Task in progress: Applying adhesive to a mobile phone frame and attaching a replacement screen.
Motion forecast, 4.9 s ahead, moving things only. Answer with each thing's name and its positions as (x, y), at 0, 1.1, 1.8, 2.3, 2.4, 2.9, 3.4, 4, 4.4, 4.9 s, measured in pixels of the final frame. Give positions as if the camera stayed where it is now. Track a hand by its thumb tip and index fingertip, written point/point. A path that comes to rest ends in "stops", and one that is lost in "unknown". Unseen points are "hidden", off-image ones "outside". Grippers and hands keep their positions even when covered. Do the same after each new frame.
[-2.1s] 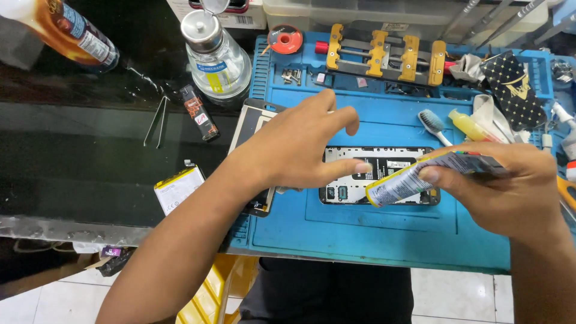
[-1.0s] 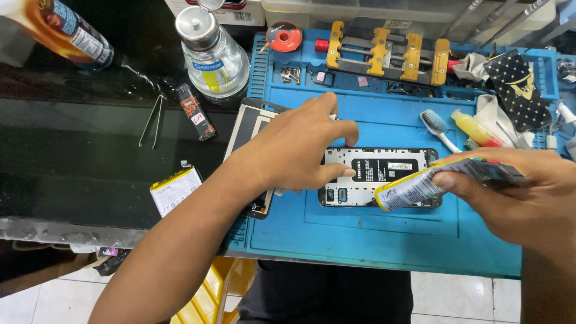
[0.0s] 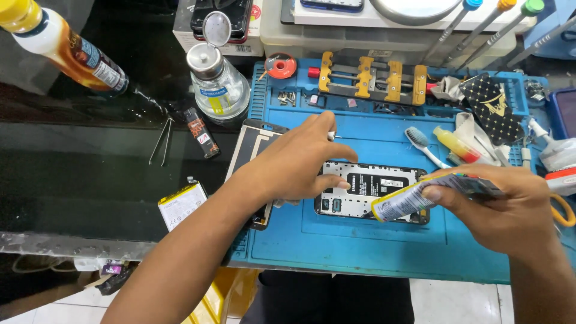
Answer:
yellow T-7000 glue tube: (430, 192) (435, 192) (434, 191) (435, 193) (434, 190) (435, 193) (440, 193) (450, 195) (460, 198) (472, 197)
right hand: (430, 194)/(430, 179) (436, 196)/(434, 180) (437, 193)/(434, 180) (437, 194)/(432, 183) (437, 194)/(432, 182) (441, 198)/(434, 185) (446, 198)/(441, 183) (453, 197)/(449, 183) (466, 198)/(460, 185) (475, 200)/(472, 183)

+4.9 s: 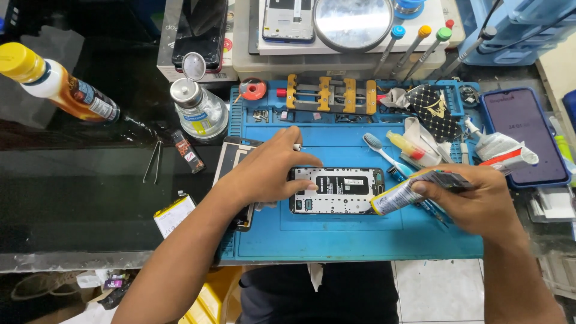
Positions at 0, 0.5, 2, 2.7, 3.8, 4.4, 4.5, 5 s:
yellow T-7000 glue tube: (416, 188) (421, 188) (426, 186) (430, 183) (434, 182) (431, 180) (430, 180) (427, 178)
right hand: (418, 190)/(416, 176) (424, 193)/(420, 178) (430, 189)/(428, 174) (433, 187)/(429, 174) (433, 188)/(427, 174) (429, 186)/(423, 172) (428, 186)/(420, 171) (426, 183)/(418, 166)

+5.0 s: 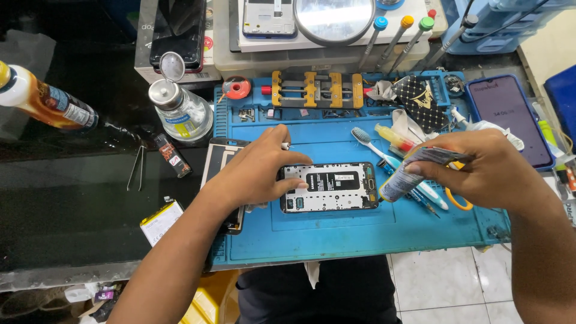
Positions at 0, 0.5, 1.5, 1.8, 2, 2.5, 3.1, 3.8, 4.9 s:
yellow T-7000 glue tube: (415, 169) (409, 170) (392, 143) (334, 177) (321, 183) (316, 181) (315, 179) (319, 178) (335, 178)
left hand: (303, 187)/(310, 164) (304, 187)/(311, 164) (281, 125)/(297, 126) (256, 108)/(282, 117) (242, 98)/(267, 109) (243, 99)/(263, 108) (244, 98)/(261, 105) (248, 99)/(262, 105) (250, 101)/(262, 108)
right hand: (414, 174)/(406, 158) (407, 176)/(399, 163) (396, 137)/(401, 127) (341, 185)/(350, 167) (332, 192)/(336, 179) (329, 191)/(332, 177) (327, 191)/(330, 179) (331, 191)/(335, 178) (347, 191)/(351, 181)

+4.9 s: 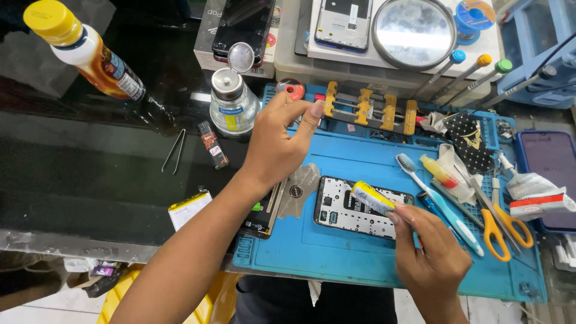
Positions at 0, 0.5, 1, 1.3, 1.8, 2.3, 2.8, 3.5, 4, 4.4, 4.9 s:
yellow T-7000 glue tube: (381, 202) (388, 205) (393, 207) (397, 208) (408, 210) (417, 212) (429, 216) (445, 220) (448, 221) (454, 224) (448, 223)
right hand: (392, 218)/(398, 209) (398, 222)/(405, 210) (403, 222)/(412, 213) (406, 224)/(417, 213) (417, 226)/(429, 217) (426, 229)/(440, 218) (438, 230)/(451, 222) (455, 234)/(467, 227) (460, 234)/(470, 228) (464, 237)/(478, 232) (457, 236)/(470, 230)

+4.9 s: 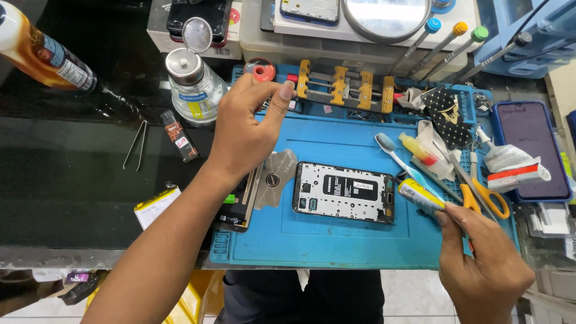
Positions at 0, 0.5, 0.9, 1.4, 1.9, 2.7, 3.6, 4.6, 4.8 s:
yellow T-7000 glue tube: (428, 201) (429, 205) (429, 210) (430, 218) (431, 227) (452, 167) (307, 146) (313, 115) (319, 127)
small white glue cap: hidden hidden hidden hidden hidden hidden hidden (422, 86) (443, 93)
left hand: (288, 89)/(291, 104) (288, 89)/(290, 105) (288, 89)/(292, 102) (288, 88)/(291, 103) (289, 88)/(292, 103) (328, 137)/(336, 109) (295, 87)/(328, 131) (326, 124)/(326, 100) (340, 144)/(335, 108)
right hand: (438, 214)/(450, 207) (441, 215)/(449, 208) (444, 219)/(451, 215) (444, 226)/(451, 220) (446, 236)/(450, 227) (470, 175)/(466, 153) (348, 158)/(356, 116) (418, 86)/(424, 84) (444, 93)/(449, 84)

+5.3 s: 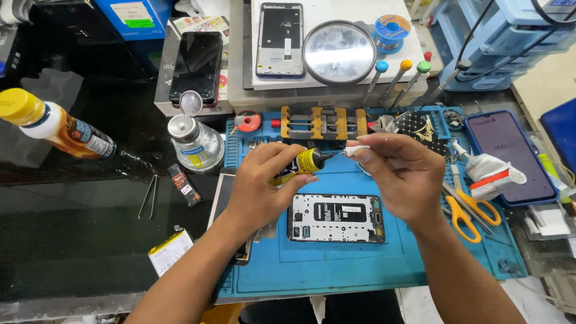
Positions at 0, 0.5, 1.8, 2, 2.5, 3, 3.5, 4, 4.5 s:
yellow T-7000 glue tube: (292, 167) (294, 167) (324, 166) (339, 160) (445, 153) (441, 166) (442, 171) stops
small white glue cap: (356, 150) (355, 150) (364, 145) (391, 143) (418, 124) (416, 132) stops
replacement phone screen: (227, 212) (227, 212) (227, 212) (227, 212) (227, 212) (235, 214) (220, 201) (189, 163) (202, 134)
left hand: (314, 175)/(306, 149) (315, 175)/(306, 149) (328, 184)/(316, 141) (334, 193)/(328, 146) (271, 156)/(269, 127) (256, 221)/(209, 201) (226, 201)/(221, 186) (151, 147)/(212, 114) (159, 126)/(219, 93)
right hand: (361, 153)/(361, 140) (360, 153)/(359, 138) (322, 185)/(333, 143) (338, 170)/(344, 132) (437, 161)/(433, 124) (436, 160)/(446, 125) (434, 189)/(437, 157) (437, 203)/(437, 180) (468, 212)/(470, 187)

